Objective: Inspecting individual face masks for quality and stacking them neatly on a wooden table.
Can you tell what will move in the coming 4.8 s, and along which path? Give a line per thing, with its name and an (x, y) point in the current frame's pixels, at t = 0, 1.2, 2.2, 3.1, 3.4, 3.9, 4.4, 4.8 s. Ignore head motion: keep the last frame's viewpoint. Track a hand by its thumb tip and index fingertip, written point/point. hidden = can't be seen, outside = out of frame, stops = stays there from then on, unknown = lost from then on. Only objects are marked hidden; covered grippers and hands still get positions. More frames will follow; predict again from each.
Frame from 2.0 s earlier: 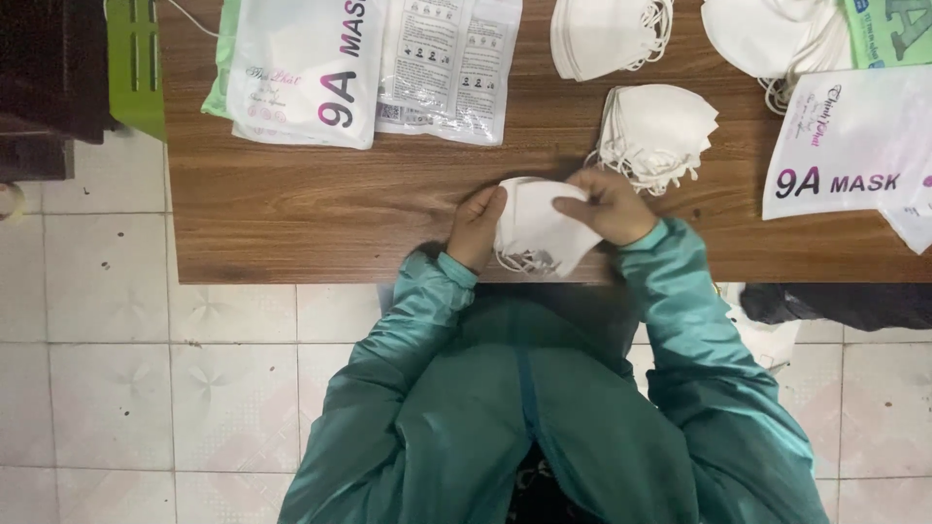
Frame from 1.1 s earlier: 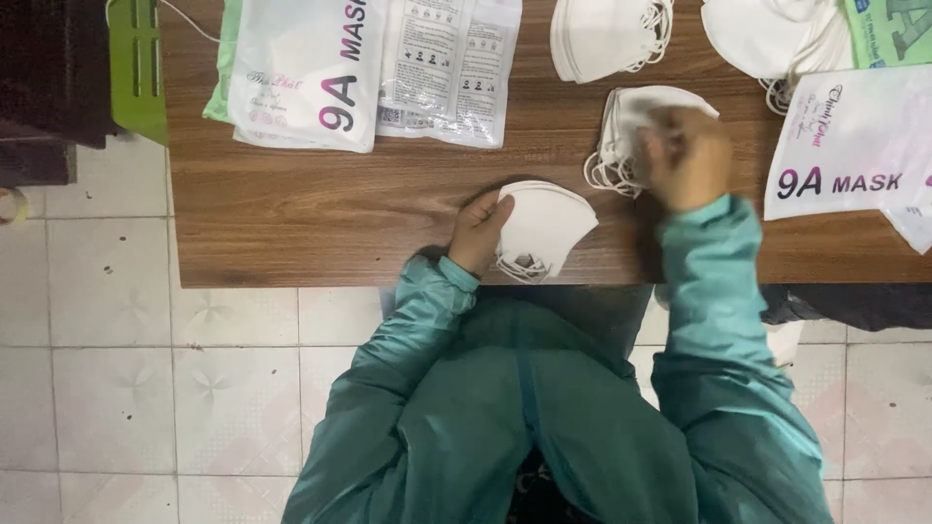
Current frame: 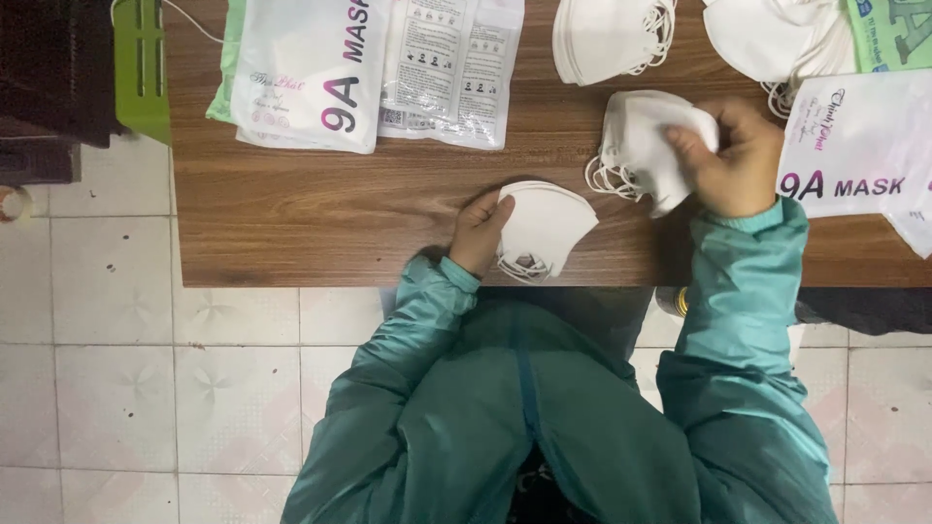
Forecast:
white folded mask: hidden hidden (663, 108) (546, 220) (540, 223) hidden hidden hidden
right hand: (668, 128)/(688, 120) (588, 180)/(595, 169) (655, 110)/(698, 55) (555, 196)/(559, 188) (543, 200)/(547, 190) (662, 102)/(696, 49) (685, 99)/(697, 66) (716, 85)/(712, 83)

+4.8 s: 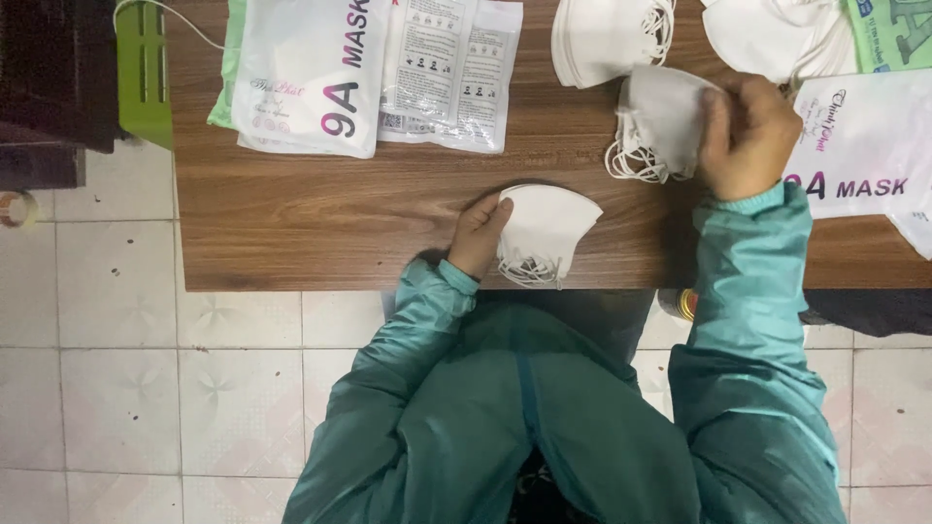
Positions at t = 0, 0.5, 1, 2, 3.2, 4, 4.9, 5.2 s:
white folded mask: (670, 119) (551, 229) hidden hidden hidden hidden hidden hidden
white folded mask: hidden hidden hidden hidden hidden (667, 126) (552, 232) hidden
left hand: (509, 202)/(521, 196) (503, 195)/(516, 191) (513, 199)/(520, 189) (527, 226)/(537, 222) (521, 207)/(530, 208) stops
right hand: (717, 87)/(712, 85) (566, 199)/(566, 191) (579, 183)/(577, 171) (687, 102)/(690, 107) (666, 109)/(695, 70) (684, 101)/(700, 100) (554, 202)/(558, 194) (642, 121)/(647, 106)

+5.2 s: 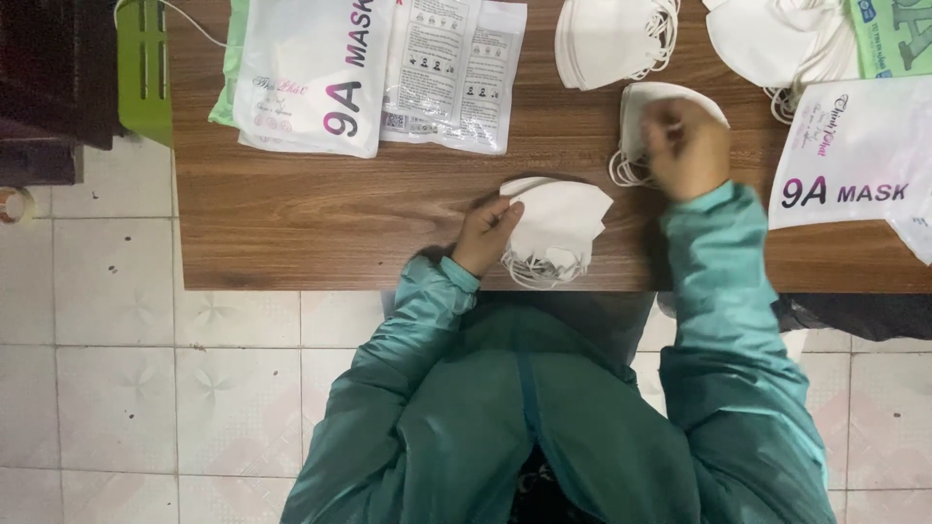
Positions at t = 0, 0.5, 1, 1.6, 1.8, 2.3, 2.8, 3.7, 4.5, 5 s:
stack of white masks: (555, 229) (554, 228) (555, 228) (546, 230) (548, 231) (546, 234) (556, 230) (552, 231) (495, 157) (537, 200)
white folded mask: hidden (653, 126) (654, 126) (610, 202) (566, 231) (551, 237) hidden hidden hidden hidden
white folded mask: hidden hidden hidden hidden hidden hidden hidden hidden (648, 141) (612, 202)
left hand: (522, 204)/(530, 205) (519, 207)/(529, 209) (520, 206)/(530, 202) (520, 202)/(530, 204) (520, 202)/(527, 206) (524, 203)/(532, 208) (532, 217)/(534, 207) (525, 225)/(536, 209) (473, 154)/(474, 133) (527, 186)/(534, 177)
right hand: (645, 123)/(650, 108) (648, 131)/(686, 73) (647, 131)/(674, 106) (607, 191)/(616, 154) (563, 205)/(568, 184) (543, 206)/(552, 191) (649, 131)/(692, 80) (651, 137)/(685, 107) (675, 132)/(681, 119) (639, 169)/(648, 156)

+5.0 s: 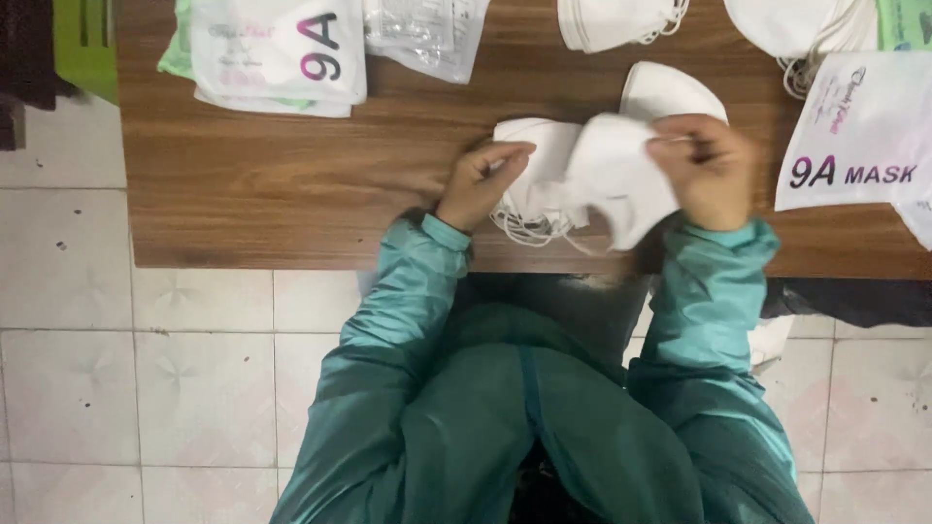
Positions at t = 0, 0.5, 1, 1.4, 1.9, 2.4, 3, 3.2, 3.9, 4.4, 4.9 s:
stack of white masks: (536, 175) (548, 172) (538, 172) (532, 174) (537, 182) (549, 187) (560, 182) (622, 155) (655, 106) stops
small stack of white masks: hidden hidden hidden hidden hidden (496, 157) (458, 176) (498, 186) (532, 186) stops
white folded mask: (617, 178) (556, 187) hidden hidden hidden hidden hidden hidden hidden hidden hidden
white folded mask: hidden hidden (654, 119) (662, 131) (545, 182) hidden hidden hidden hidden hidden hidden
white folded mask: hidden hidden hidden hidden hidden hidden hidden hidden (665, 106) (545, 190) hidden
left hand: (525, 158)/(533, 148) (518, 168)/(522, 156) (494, 166)/(500, 155) (480, 159)/(491, 141) (493, 159)/(513, 141) (438, 150)/(447, 129) (402, 145)/(414, 125) (444, 160)/(452, 146) (493, 161)/(501, 146) (490, 156)/(501, 142) (495, 162)/(502, 146)
right hand: (649, 142)/(660, 126) (649, 114)/(651, 97) (663, 122)/(674, 109) (688, 128)/(702, 117) (559, 182)/(559, 171) (570, 153)/(577, 132) (565, 186)/(578, 131) (624, 159)/(649, 104) (671, 108)/(697, 88) (559, 172)/(571, 168) (582, 152)/(588, 130)

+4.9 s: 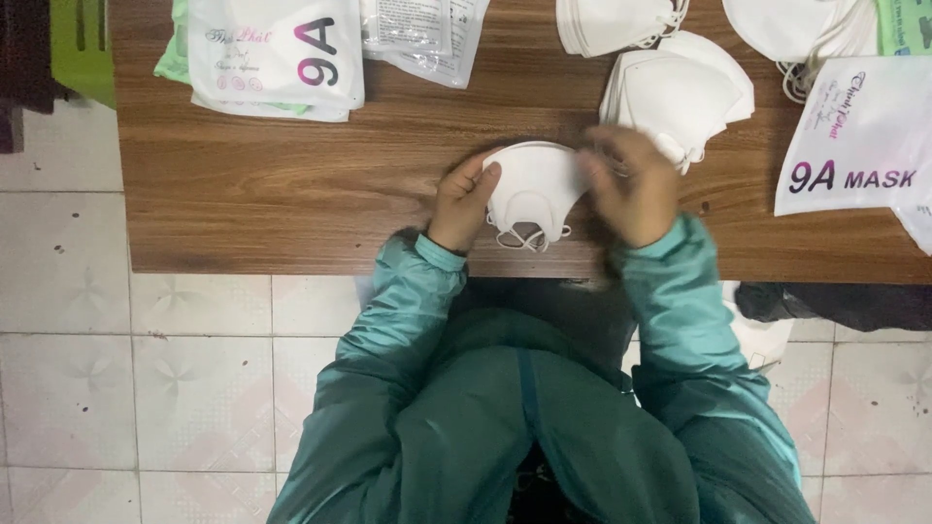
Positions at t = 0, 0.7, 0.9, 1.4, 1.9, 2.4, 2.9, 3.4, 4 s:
white folded mask: hidden hidden hidden (660, 103) (665, 116) (541, 192) hidden hidden hidden
white folded mask: hidden hidden hidden hidden hidden hidden hidden (652, 102) (610, 158)
right hand: (582, 153)/(588, 132) (655, 111)/(701, 57) (658, 110)/(693, 71) (659, 111)/(703, 45) (690, 98)/(708, 90) (555, 170)/(568, 152) (640, 99)/(643, 89) (649, 112)/(688, 62) (623, 152)/(641, 108)

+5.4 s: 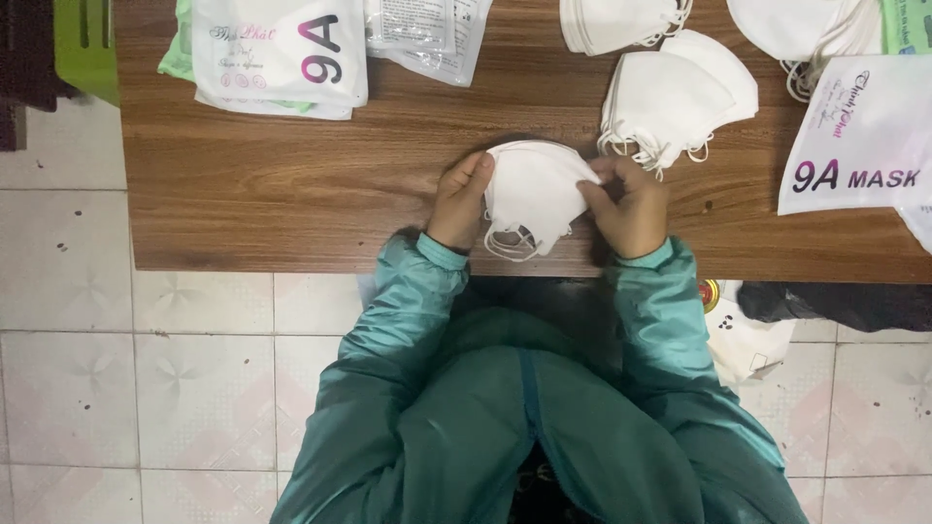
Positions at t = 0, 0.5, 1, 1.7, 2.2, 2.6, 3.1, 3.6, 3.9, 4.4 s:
white folded mask: hidden hidden hidden hidden (660, 101) (643, 135) hidden hidden hidden hidden
left hand: (488, 155)/(502, 148) (483, 150)/(501, 148) (487, 156)/(505, 151) (510, 177)/(525, 171) (513, 180)/(524, 168) (512, 180)/(523, 169) (511, 172)/(520, 165) stops
right hand: (583, 182)/(592, 166) (574, 198)/(592, 163) (591, 182)/(591, 180) (653, 118)/(703, 65) (650, 121)/(717, 50) (671, 127)/(689, 114) (581, 163)/(591, 141) (653, 107)/(704, 50) (659, 105)/(706, 53) (705, 94)/(717, 103)

